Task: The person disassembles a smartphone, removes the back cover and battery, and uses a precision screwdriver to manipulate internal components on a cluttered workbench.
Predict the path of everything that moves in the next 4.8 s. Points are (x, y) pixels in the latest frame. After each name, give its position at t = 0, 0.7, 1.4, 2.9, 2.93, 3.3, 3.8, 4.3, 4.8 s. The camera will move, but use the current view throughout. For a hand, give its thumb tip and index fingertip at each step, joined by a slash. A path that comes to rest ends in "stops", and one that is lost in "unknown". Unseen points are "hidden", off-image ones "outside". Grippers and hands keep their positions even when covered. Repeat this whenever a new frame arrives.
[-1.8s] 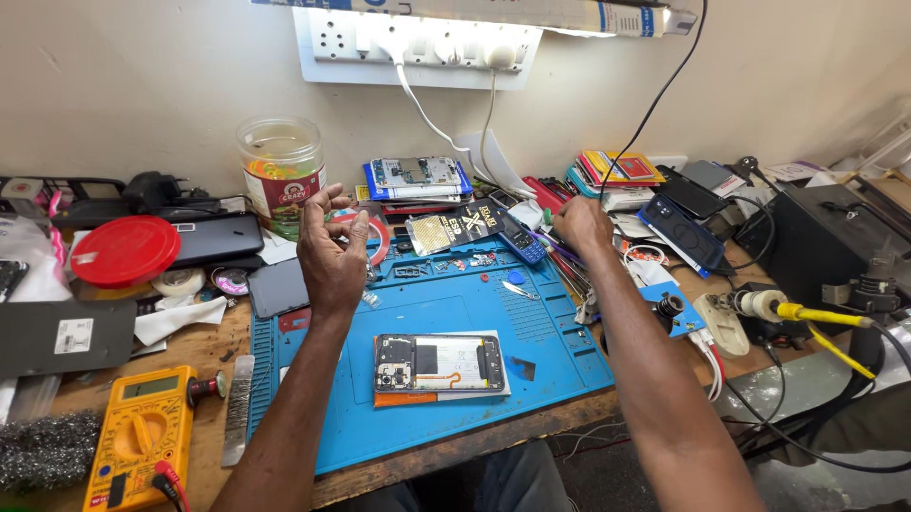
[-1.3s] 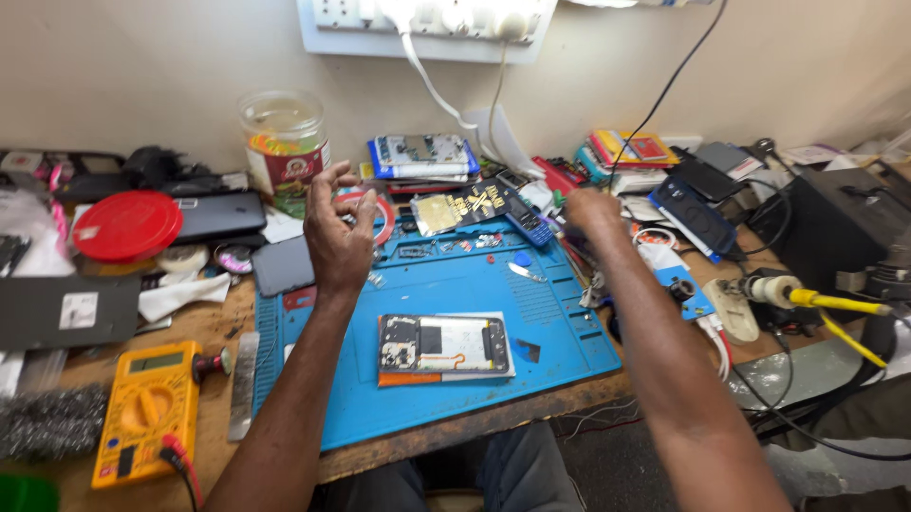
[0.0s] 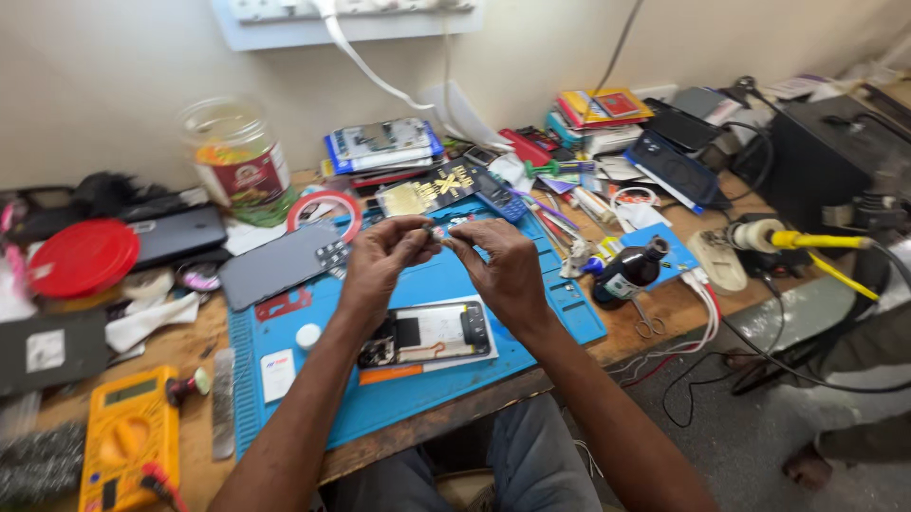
black and silver precision screwdriver: (438, 232) (396, 207) (569, 269) (525, 299) (524, 300) (513, 305) (500, 319) (489, 311) (497, 308)
left hand: (419, 232)/(427, 223) (354, 202)/(362, 194) (358, 297)/(349, 243) (446, 375)/(441, 302) (446, 375)/(441, 302) (446, 376)/(441, 303) (447, 377)/(440, 305) (486, 341)/(496, 272) (491, 330)/(495, 269)
right hand: (458, 240)/(461, 224) (531, 247)/(530, 233) (537, 283)/(536, 270) (509, 318)/(554, 264) (506, 321)/(549, 267) (498, 329)/(532, 278) (482, 341)/(513, 298) (494, 320)/(499, 285) (491, 328)/(495, 285)

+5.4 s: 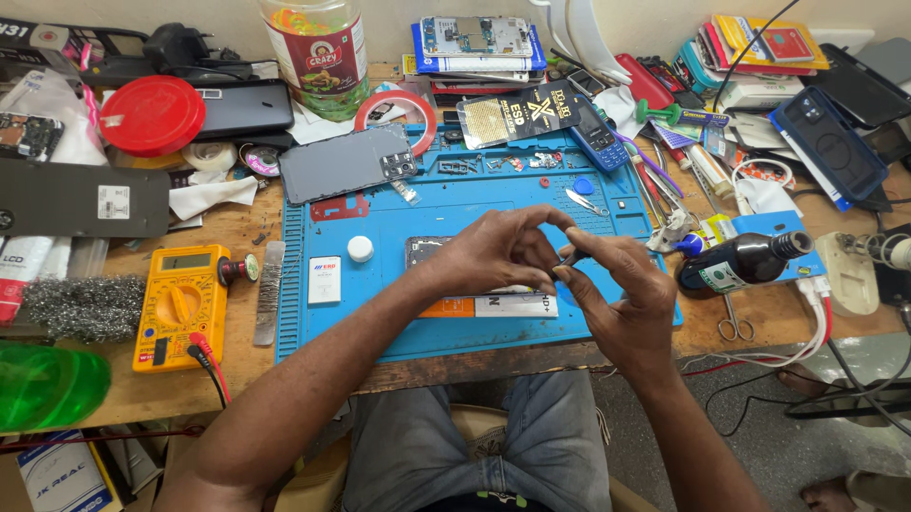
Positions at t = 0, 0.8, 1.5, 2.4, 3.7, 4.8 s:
black and silver precision screwdriver: (569, 259) (567, 256) (596, 253) (635, 251) (576, 270) (584, 255)
left hand: (554, 289)/(570, 236) (554, 289)/(573, 239) (530, 289)/(534, 279) (498, 197)/(516, 197) (499, 327)/(527, 241) (563, 280)/(595, 224)
right hand: (556, 277)/(573, 229) (554, 280)/(575, 226) (583, 269)/(631, 210) (611, 260)/(676, 226) (558, 282)/(595, 244) (571, 270)/(592, 223)

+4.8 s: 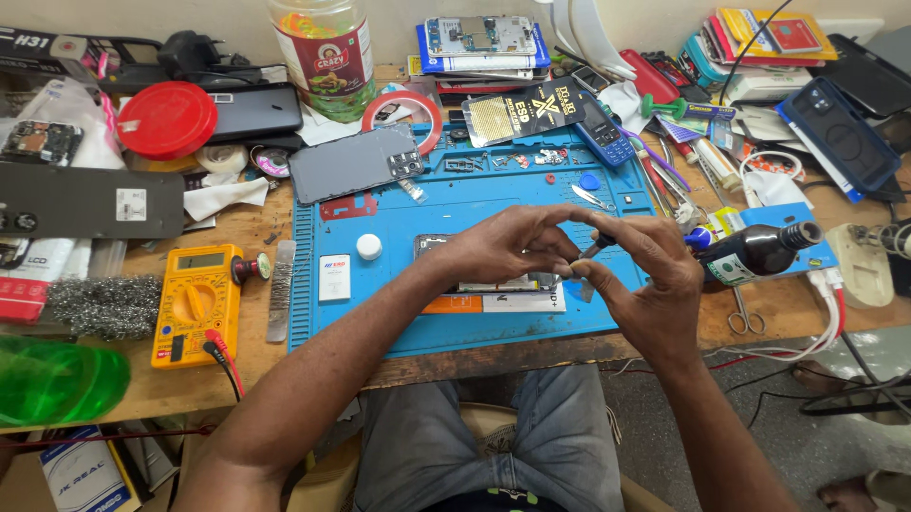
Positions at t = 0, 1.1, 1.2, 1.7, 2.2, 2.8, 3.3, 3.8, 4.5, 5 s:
black and silver precision screwdriver: (591, 250) (589, 249) (594, 248) (640, 244) (650, 255) (644, 255) (638, 250) (634, 252) (588, 250) (575, 245)
left hand: (570, 275)/(602, 219) (552, 283)/(565, 263) (542, 276)/(556, 272) (548, 285)/(543, 283) (547, 283)/(549, 277) (538, 280)/(542, 272) (512, 199)/(510, 199) (507, 200)/(517, 198) (516, 321)/(522, 244) (519, 307)/(530, 239)
right hand: (578, 265)/(598, 218) (576, 274)/(606, 211) (579, 275)/(619, 202) (622, 261)/(700, 192) (632, 267)/(723, 217) (626, 270)/(713, 219) (621, 265)/(705, 213) (617, 262)/(691, 211) (576, 260)/(611, 212) (561, 257)/(579, 203)

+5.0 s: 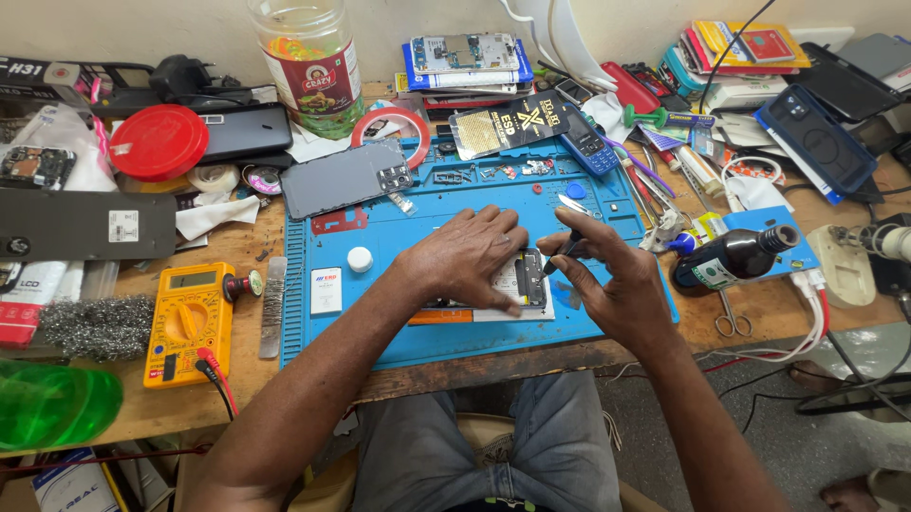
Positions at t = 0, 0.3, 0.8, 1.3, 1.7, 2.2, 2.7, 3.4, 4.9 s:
black and silver precision screwdriver: (562, 253) (562, 244) (566, 248) (567, 249) (558, 246) (560, 249) (587, 247) (623, 248) (564, 232)
left hand: (511, 315)/(520, 248) (561, 270)/(574, 222) (566, 284)/(568, 234) (563, 276)/(573, 230) (558, 287)/(560, 236) (545, 288)/(547, 257) (529, 276)/(537, 273) (497, 212)/(504, 209) (509, 326)/(520, 251)
right hand: (550, 266)/(565, 212) (554, 258)/(562, 210) (556, 262)/(570, 214) (555, 267)/(570, 218) (555, 270)/(567, 222) (550, 272)/(570, 220) (570, 268)/(620, 192) (598, 258)/(685, 208) (546, 256)/(565, 198)

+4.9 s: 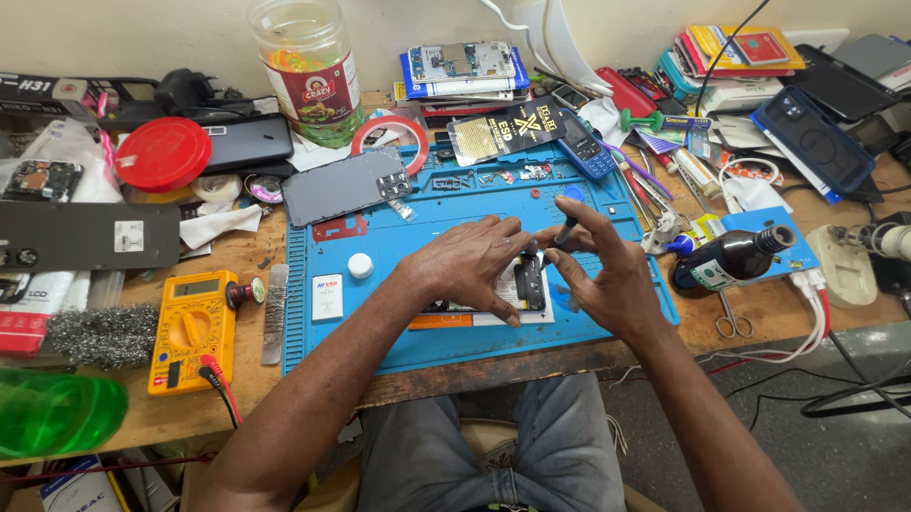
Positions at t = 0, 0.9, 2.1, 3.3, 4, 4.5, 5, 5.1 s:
black and silver precision screwdriver: (562, 236) (560, 232) (541, 243) (605, 235) (557, 238) (585, 257) stops
white bottle cap: (360, 265) (360, 265) (360, 265) (360, 265) (360, 265) (360, 265) (596, 201) (783, 191)
opened smartphone without back cover: (480, 284) (461, 285) stops
left hand: (510, 331)/(520, 256) (564, 272)/(577, 205) (525, 274)/(542, 240) (526, 278)/(526, 270) (498, 213)/(498, 208) (350, 66)/(355, 65) (433, 115)/(423, 97) (577, 212)/(574, 149)
right hand: (545, 260)/(563, 202) (557, 247)/(569, 199) (536, 263)/(549, 219) (589, 247)/(642, 181) (559, 254)/(565, 205) (437, 265)/(426, 246) (595, 232)/(596, 190) (772, 220)/(773, 174)

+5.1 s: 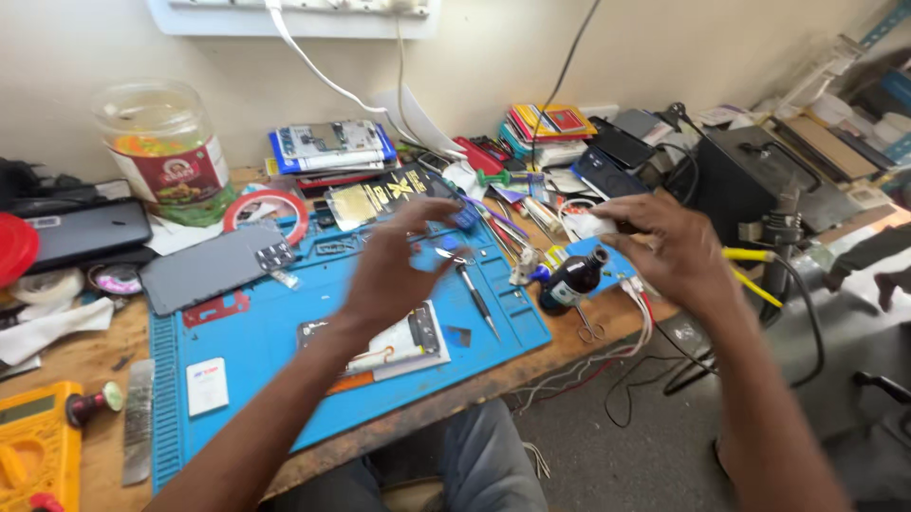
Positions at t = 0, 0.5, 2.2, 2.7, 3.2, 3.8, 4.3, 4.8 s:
black and silver precision screwdriver: (477, 297) (477, 297) (477, 297) (477, 297) (477, 297) (490, 267) (461, 280) (455, 280)
dark brown bottle with label: (572, 280) (567, 281) (66, 494) outside hidden hidden hidden hidden
white bottle cap: (598, 223) (598, 248) outside outside hidden hidden hidden hidden
left hand: (457, 259)/(445, 206) (589, 289)/(574, 251) outside/(37, 480) outside outside (403, 375)/(397, 307) stops
right hand: (596, 245)/(588, 212) (607, 261)/(590, 240) unknown

